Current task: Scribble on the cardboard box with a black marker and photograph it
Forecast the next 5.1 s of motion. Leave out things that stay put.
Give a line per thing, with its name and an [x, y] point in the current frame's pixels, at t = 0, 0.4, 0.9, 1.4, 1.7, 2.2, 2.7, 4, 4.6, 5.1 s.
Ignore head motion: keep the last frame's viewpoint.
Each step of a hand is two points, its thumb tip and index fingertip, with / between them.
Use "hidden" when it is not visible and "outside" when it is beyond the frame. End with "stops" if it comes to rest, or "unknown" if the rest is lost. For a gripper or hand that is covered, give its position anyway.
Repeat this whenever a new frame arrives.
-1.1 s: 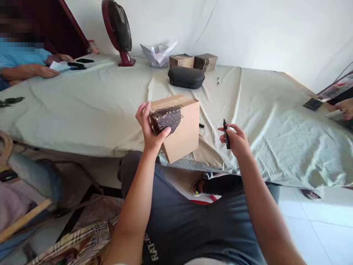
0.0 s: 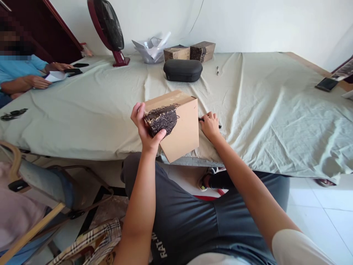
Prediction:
brown cardboard box with black scribbles: [174, 124] [178, 125] [186, 120] [193, 116] [192, 117] [195, 117] [194, 117] [215, 125] [218, 137] [210, 150]
black marker pen: [210, 122] [218, 129] stops
black smartphone: hidden hidden [161, 121] [155, 122] [144, 124] [162, 126] [153, 122] [164, 129] stops
left hand: [166, 135]/[142, 105] [170, 136]/[146, 105] [171, 125]/[157, 116] unknown
right hand: [201, 120]/[200, 120] [198, 136]/[194, 117] unknown

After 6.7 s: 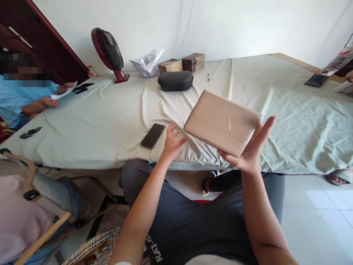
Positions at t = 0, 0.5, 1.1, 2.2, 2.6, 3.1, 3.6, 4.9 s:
brown cardboard box with black scribbles: [222, 124] [208, 147] [207, 123] [200, 137] [199, 137] [199, 137] [205, 130] [177, 126]
black smartphone: [153, 136] [153, 136] [153, 136] [153, 136] [153, 136] [153, 136] [154, 133] [139, 141]
left hand: [186, 138]/[171, 120] [194, 159]/[186, 137] [186, 145]/[176, 122] [196, 161]/[183, 139] [193, 158]/[181, 143] [192, 156]/[184, 141] [162, 131]/[151, 123] [171, 144]/[152, 116]
right hand: [220, 156]/[273, 114] [274, 157]/[237, 117] [237, 135]/[220, 125] [207, 158]/[203, 140] [207, 155]/[203, 138] [208, 153]/[203, 139] [210, 148]/[203, 138] unknown

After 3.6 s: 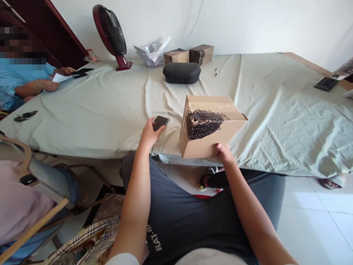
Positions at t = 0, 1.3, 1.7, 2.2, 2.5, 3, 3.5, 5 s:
brown cardboard box with black scribbles: [211, 126] [184, 119] [184, 118] [185, 118] [183, 122] [182, 122] [180, 117] [176, 115]
black marker pen: hidden hidden [222, 130] [232, 67] [196, 80] [190, 95] [245, 97] [209, 126]
black smartphone: [158, 124] [145, 132] stops
left hand: [166, 124]/[155, 115] [176, 137]/[158, 106] [176, 137]/[157, 106] [178, 138]/[159, 106] [181, 140]/[160, 107] [182, 141]/[160, 107] [176, 135]/[155, 107] [172, 132]/[152, 106]

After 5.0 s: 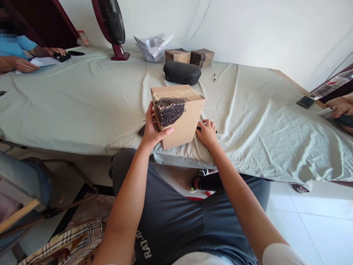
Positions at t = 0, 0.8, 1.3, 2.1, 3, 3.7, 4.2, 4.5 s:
brown cardboard box with black scribbles: [177, 115] [176, 116] [174, 114] [175, 115] [183, 109] stops
black marker pen: [206, 130] [207, 128] [206, 127] [208, 130] [216, 133] stops
black smartphone: [142, 131] [142, 131] [142, 131] [142, 131] [158, 121] [149, 117] [144, 113] [160, 119]
left hand: [171, 132]/[152, 103] [173, 132]/[155, 103] [171, 130]/[154, 103] [172, 131]/[154, 103] [167, 122]/[160, 118] [158, 120]/[143, 118] [155, 114]/[138, 104] [171, 125]/[151, 111]
right hand: [196, 128]/[196, 125] [193, 125]/[192, 124] [196, 124]/[194, 123] [193, 126]/[196, 128] [187, 133]/[201, 111] [187, 136]/[202, 110] stops

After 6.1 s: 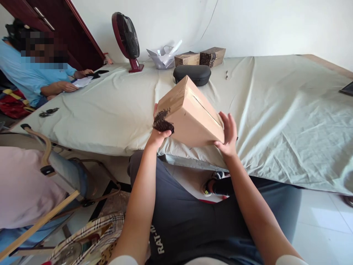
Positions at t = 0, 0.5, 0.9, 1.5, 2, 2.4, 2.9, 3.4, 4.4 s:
brown cardboard box with black scribbles: [189, 113] [219, 127] [218, 128] [217, 130] [227, 128] [212, 123] [228, 116] [221, 142] [215, 127]
left hand: [171, 131]/[157, 100] [187, 149]/[179, 121] unknown
right hand: [213, 145]/[229, 113] [234, 159]/[277, 108] [236, 155]/[267, 109] [272, 125]/[249, 108] [270, 128]/[258, 114] [247, 151]/[251, 115] [237, 145]/[276, 102] [289, 135]/[251, 108] [222, 153]/[218, 137]

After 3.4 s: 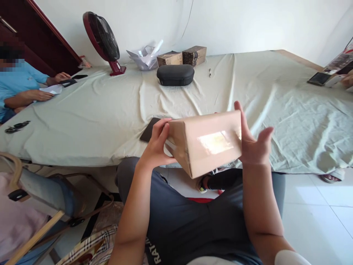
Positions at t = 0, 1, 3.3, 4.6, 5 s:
brown cardboard box with black scribbles: [205, 141] [199, 126] [191, 130] [187, 130] [187, 128]
black marker pen: hidden hidden hidden [205, 97] [234, 107]
right hand: [262, 129]/[230, 105] [208, 151]/[204, 136] unknown

